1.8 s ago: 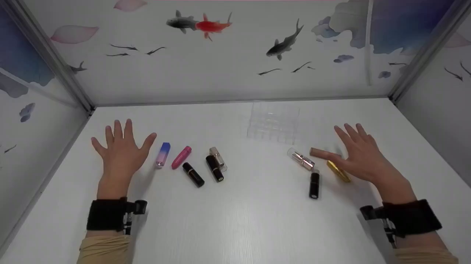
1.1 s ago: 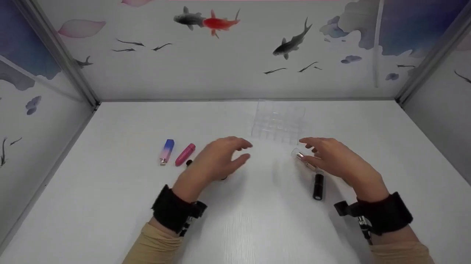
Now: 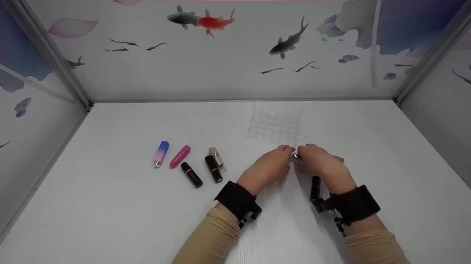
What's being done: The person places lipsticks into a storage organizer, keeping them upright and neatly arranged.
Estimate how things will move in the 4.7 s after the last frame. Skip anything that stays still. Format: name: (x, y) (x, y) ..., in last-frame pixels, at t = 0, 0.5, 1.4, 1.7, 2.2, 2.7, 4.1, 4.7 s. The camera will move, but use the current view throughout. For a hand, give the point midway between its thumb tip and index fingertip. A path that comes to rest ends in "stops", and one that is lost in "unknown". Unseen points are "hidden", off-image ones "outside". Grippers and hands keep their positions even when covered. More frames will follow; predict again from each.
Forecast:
rose-gold lipstick with clear cap: (297, 158) (288, 147) (290, 122) (290, 121) (295, 117) (295, 119) (298, 127) (298, 128)
left hand: (293, 158) (290, 146) (290, 126) (293, 124) (294, 122) (295, 122) (297, 133) (297, 135)
right hand: (304, 163) (296, 151) (301, 121) (300, 119) (301, 115) (302, 114) (304, 123) (304, 124)

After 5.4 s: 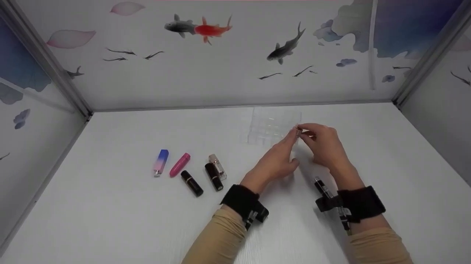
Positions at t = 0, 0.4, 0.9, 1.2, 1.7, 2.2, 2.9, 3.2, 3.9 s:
black lipstick with silver trim and clear cap: (322, 189) (322, 189) (322, 189) (322, 189) (322, 189) (325, 191) (317, 178) (305, 159) (293, 140)
left hand: (298, 144) (298, 144) (297, 145) (299, 142) (310, 162) (314, 177) (309, 172) (306, 157) (298, 131)
right hand: (303, 132) (300, 134) (301, 136) (307, 135) (318, 169) (319, 186) (318, 180) (308, 166) (297, 139)

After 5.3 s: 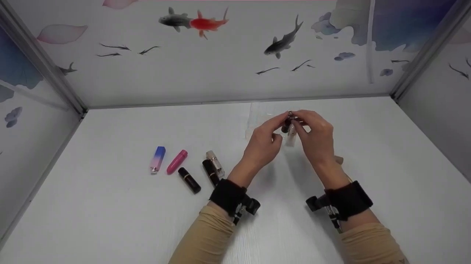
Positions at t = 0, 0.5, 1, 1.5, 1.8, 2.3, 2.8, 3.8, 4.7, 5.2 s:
black lipstick with silver trim and clear cap: (287, 123) (285, 126) (285, 127) (285, 129) (286, 130) stops
left hand: (286, 124) (283, 129) (285, 132) (285, 135) (285, 136) (285, 138) (285, 139) (284, 139) (282, 137) (248, 135)
right hand: (295, 118) (293, 121) (293, 123) (293, 124) (291, 126) (291, 128) (290, 129) (289, 132) (291, 130) (272, 137)

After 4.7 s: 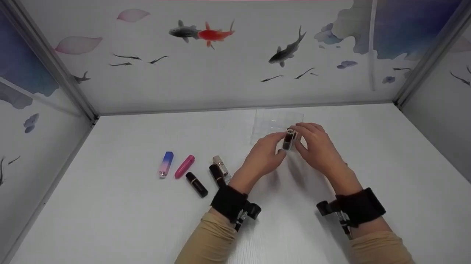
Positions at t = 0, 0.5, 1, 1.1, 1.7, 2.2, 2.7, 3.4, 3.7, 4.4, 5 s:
pale gold lipstick with clear cap: (222, 167) (222, 167) (222, 167) (222, 167) (223, 168) (225, 168) (231, 159) (240, 149) (243, 145) (249, 140) (258, 133)
left hand: (287, 142) (254, 140) (224, 149) (223, 152) (224, 156) (226, 157) (231, 150) (240, 139) (243, 135) (248, 130) (258, 124)
right hand: (296, 135) (277, 142) (243, 167) (239, 171) (231, 170) (232, 171) (235, 162) (244, 151) (245, 145) (250, 134) (260, 127)

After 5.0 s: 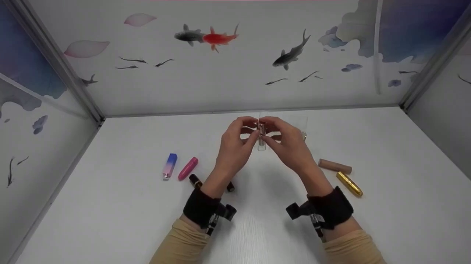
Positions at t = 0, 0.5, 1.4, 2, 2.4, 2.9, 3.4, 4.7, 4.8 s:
pale gold lipstick with clear cap: (261, 136) (275, 130) (284, 132) (284, 135) (285, 136) (284, 138) stops
left hand: (262, 127) (276, 124) (282, 136) (282, 140) (283, 141) (284, 144) (284, 147) (273, 147) (270, 148)
right hand: (263, 130) (281, 123) (289, 128) (289, 129) (290, 130) (289, 131) (289, 134) (279, 135) (276, 135)

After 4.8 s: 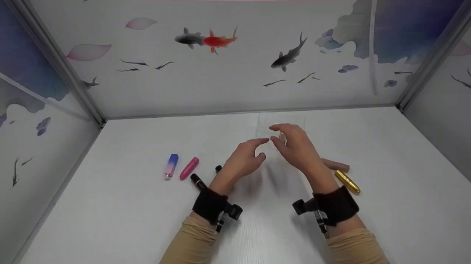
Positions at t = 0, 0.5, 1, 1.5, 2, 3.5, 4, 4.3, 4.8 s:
black lipstick with gold band: (219, 170) (219, 170) (219, 170) (223, 178) (223, 176) (253, 147) (262, 132) (271, 121) (274, 121)
left hand: (269, 147) (240, 153) (223, 164) (227, 173) (226, 175) (254, 139) (262, 130) (271, 125) (274, 126)
right hand: (274, 134) (256, 159) (235, 180) (230, 188) (230, 185) (253, 146) (264, 130) (277, 118) (282, 117)

